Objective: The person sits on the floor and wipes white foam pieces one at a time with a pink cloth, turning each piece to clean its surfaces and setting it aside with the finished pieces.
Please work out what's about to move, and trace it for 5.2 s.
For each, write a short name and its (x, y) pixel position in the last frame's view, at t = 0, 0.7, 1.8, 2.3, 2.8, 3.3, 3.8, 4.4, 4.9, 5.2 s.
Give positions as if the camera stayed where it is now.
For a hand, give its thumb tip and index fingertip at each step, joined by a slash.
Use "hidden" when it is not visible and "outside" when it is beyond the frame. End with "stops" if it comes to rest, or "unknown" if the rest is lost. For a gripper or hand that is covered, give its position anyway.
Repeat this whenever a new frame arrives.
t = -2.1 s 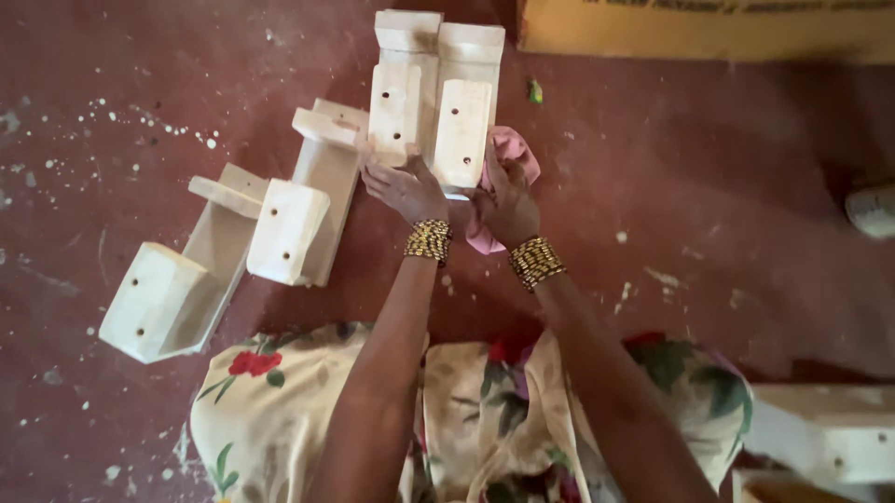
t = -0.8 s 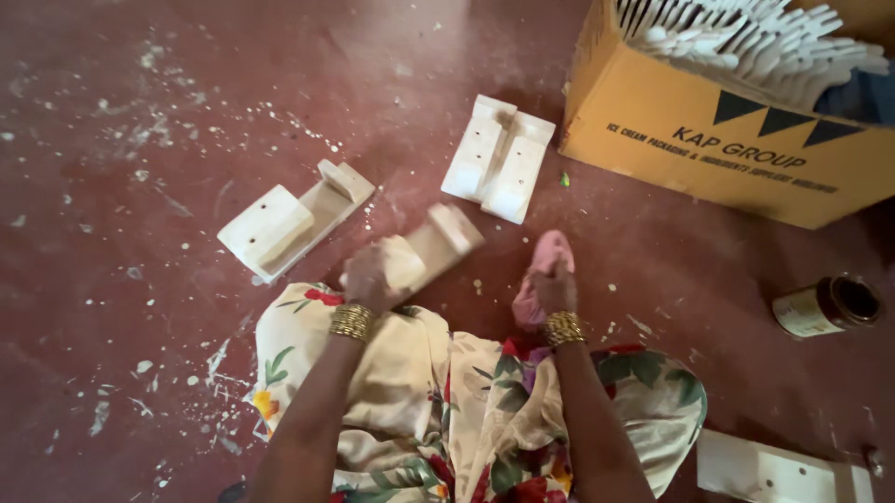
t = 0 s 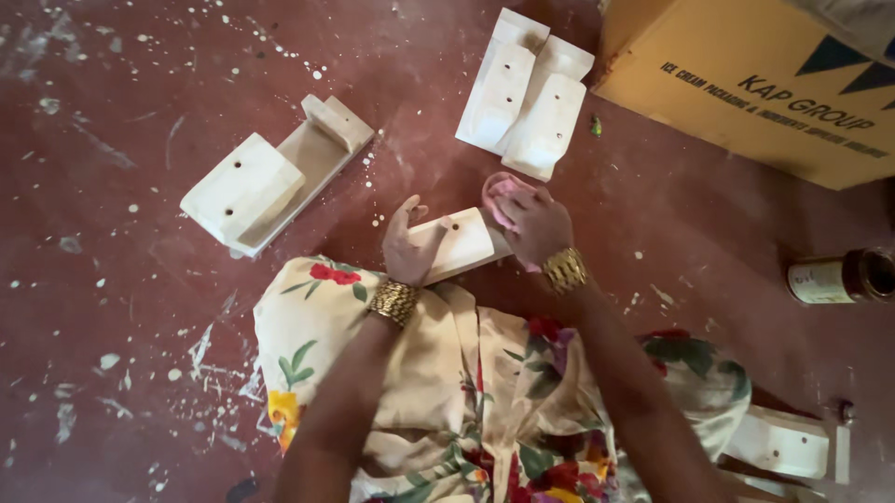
pink cloth: (509, 203) (558, 228) (440, 200) (455, 201) (478, 243) (398, 209) (419, 220) (389, 212) (379, 206) (382, 202)
white block piece with two holes: (473, 238) (491, 222) (500, 215) (506, 215) (495, 216) (494, 213) (500, 211) (501, 231) (446, 200) (416, 165)
left hand: (457, 236)/(418, 191) (478, 261)/(446, 184) (473, 235)/(455, 196) (474, 246)/(450, 201) (429, 221)/(417, 189) (396, 211)/(383, 182) (437, 213)/(417, 198) (365, 184)/(357, 176) (358, 183)/(335, 181) (365, 178)/(343, 176)
right hand: (506, 233)/(498, 206) (528, 271)/(519, 246) (442, 226)/(443, 202) (449, 208)/(448, 185) (477, 291)/(464, 270) (433, 194)/(429, 155) (437, 214)/(451, 193) (466, 293)/(518, 244) (431, 261)/(456, 207) (422, 226)/(431, 172)

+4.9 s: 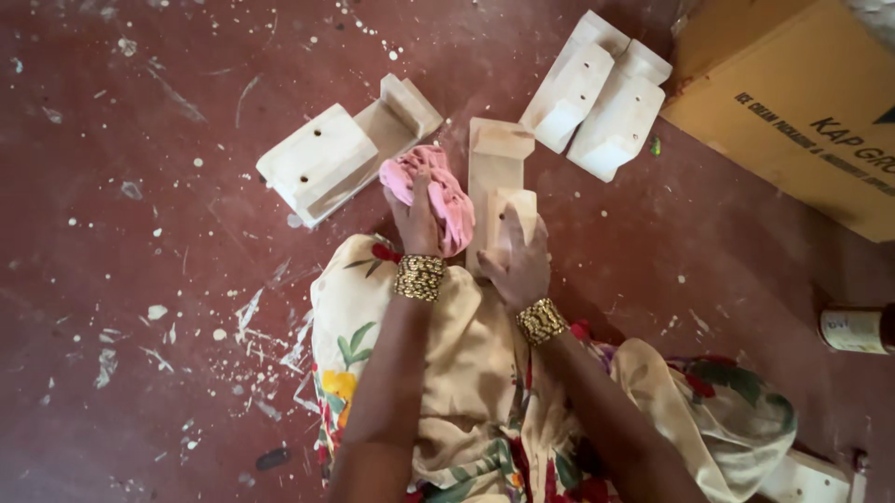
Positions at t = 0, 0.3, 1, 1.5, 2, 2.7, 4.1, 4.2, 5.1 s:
pink cloth: (434, 196) (437, 192) (444, 214) (455, 218) (453, 223) (579, 251) (590, 204) (588, 205) (543, 257)
white block piece with two holes: (503, 198) (480, 160) (499, 50) stops
white block piece with two holes: (347, 151) (347, 151) (347, 151) (345, 158) (400, 174) (548, 228) (554, 230) (552, 230) (572, 235)
left hand: (420, 170)/(392, 165) (427, 165)/(400, 160) (427, 186)/(411, 188) (430, 187)/(424, 183) (449, 200)/(433, 186) (546, 246)/(568, 236) (535, 266)/(524, 193) (535, 266)/(524, 195) (514, 239)/(532, 210)
right hand: (478, 257)/(513, 207) (475, 221)/(494, 169) (455, 65)/(459, 44) (404, 117)/(405, 98) (453, 162)/(458, 146) (566, 291)/(597, 236) (558, 228)/(564, 193) (548, 243)/(551, 207) (537, 267)/(537, 226)

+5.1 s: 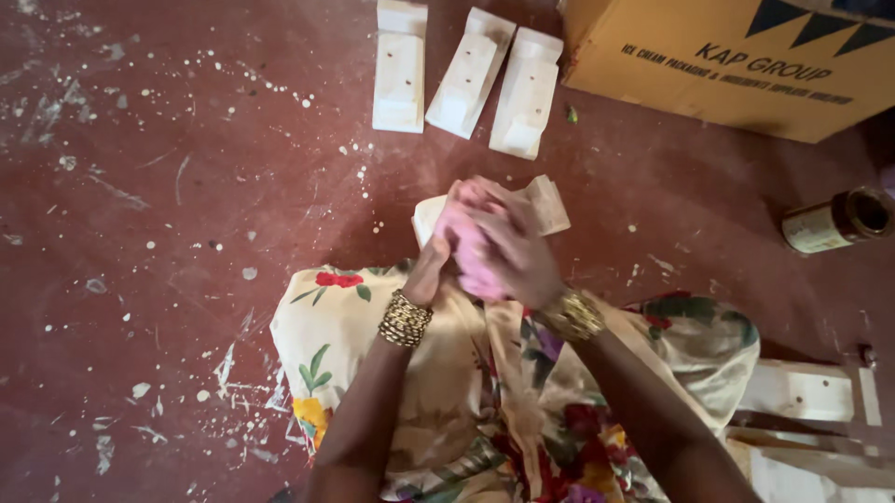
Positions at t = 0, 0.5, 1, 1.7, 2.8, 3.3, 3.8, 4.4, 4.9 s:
pink cloth: (475, 245) (375, 214) (416, 259) (506, 262) (496, 217) (513, 301) (540, 234) (547, 215) (555, 225)
white block piece with two holes: (492, 217) (489, 221) (491, 215) (488, 218) (478, 231) (485, 225) (479, 223) (473, 217) (473, 225)
left hand: (444, 236)/(458, 205) (378, 191)/(371, 200) (416, 228)/(408, 232) (447, 201)/(441, 186) (500, 244)/(477, 198) (501, 234)/(465, 192) (495, 252)/(468, 186) (490, 243)/(456, 183) (489, 255)/(461, 190)
right hand: (471, 255)/(458, 217) (446, 269)/(436, 196) (446, 257)/(428, 190) (495, 270)/(493, 249) (491, 231)/(486, 186) (523, 294)/(526, 286) (543, 204)/(536, 175) (557, 203)/(561, 176) (574, 211)/(596, 175)

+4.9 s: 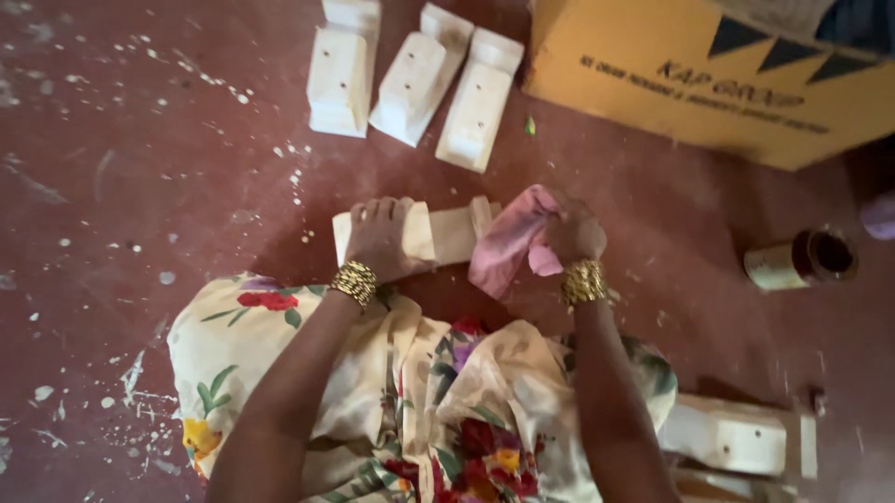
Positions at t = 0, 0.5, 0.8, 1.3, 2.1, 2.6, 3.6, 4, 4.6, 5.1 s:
pink cloth: (513, 238) (490, 243) (573, 215) (519, 232) (493, 232) (481, 295) (462, 220) (448, 266) (391, 200) (330, 228)
left hand: (434, 268)/(407, 199) (433, 265)/(408, 197) (437, 263)/(411, 192) (442, 251)/(428, 198) (455, 224)/(438, 195) (451, 210)/(434, 188) (462, 223)/(429, 207) (440, 266)/(435, 237) (427, 206)/(411, 177) (335, 212)/(324, 208)
right hand: (533, 224)/(559, 188) (487, 221)/(491, 196) (574, 188)/(595, 170) (500, 235)/(494, 210) (464, 220)/(471, 204) (502, 294)/(494, 267) (513, 241)/(526, 204) (468, 246)/(458, 224) (467, 240)/(463, 205) (430, 245)/(438, 217)

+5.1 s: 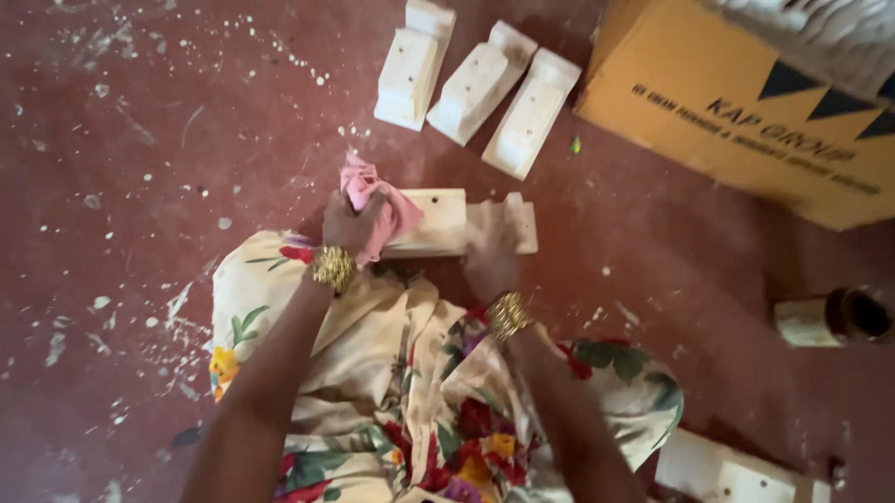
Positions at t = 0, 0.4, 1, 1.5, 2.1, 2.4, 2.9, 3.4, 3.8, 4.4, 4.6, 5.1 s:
pink cloth: (378, 210) (440, 286) (495, 241) (466, 306) (528, 251) (510, 252) (613, 256) (526, 246) (526, 300) (511, 288) (506, 295) (501, 300)
white block piece with two holes: (454, 224) (496, 237) (519, 257) (522, 251) (511, 240) (510, 242) (513, 245) (498, 264) (504, 260) (389, 172) (387, 164) (375, 161)
left hand: (385, 195)/(375, 191) (442, 275)/(443, 273) (500, 219)/(492, 229) (470, 296)/(471, 300) (486, 207)/(514, 209) (465, 224)/(486, 242) (533, 280)/(516, 224) (482, 288)/(491, 232) (496, 275)/(496, 221) (373, 208)/(373, 132) (363, 194)/(375, 119) (527, 167)/(504, 101)
right hand: (465, 244)/(477, 219) (485, 224)/(515, 212) (533, 245)/(539, 235) (534, 234)/(541, 228) (531, 255)/(545, 220) (490, 263)/(512, 232) (594, 261)/(613, 238) (514, 257)/(522, 232) (519, 305)/(519, 300) (514, 297)/(516, 273) (510, 303)/(512, 280) (498, 304)/(506, 291)

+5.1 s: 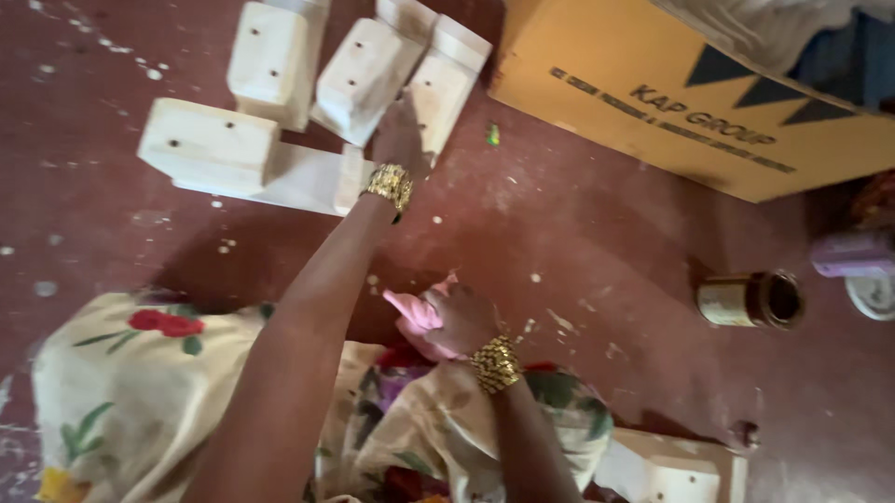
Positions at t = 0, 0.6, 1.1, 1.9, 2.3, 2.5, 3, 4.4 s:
pink cloth: (425, 316) (479, 234) (456, 231) (453, 232) (451, 236) (453, 236) (454, 236) (460, 288)
white block piece with two holes: (441, 92) (431, 216) (431, 234) (434, 232) (433, 239) (433, 239) (433, 238) (437, 231)
left hand: (442, 154)/(405, 79) (409, 288)/(391, 225) (416, 293)/(411, 286) (411, 276)/(411, 263) (397, 303)/(416, 275) (403, 293)/(410, 275) (402, 292)/(408, 276) (449, 253)/(422, 207)
right hand: (423, 321)/(430, 304) (476, 243)/(493, 212) (452, 242)/(480, 205) (445, 238)/(477, 200) (445, 243)/(472, 204) (446, 243)/(472, 203) (445, 242)/(472, 202) (445, 254)/(450, 222)

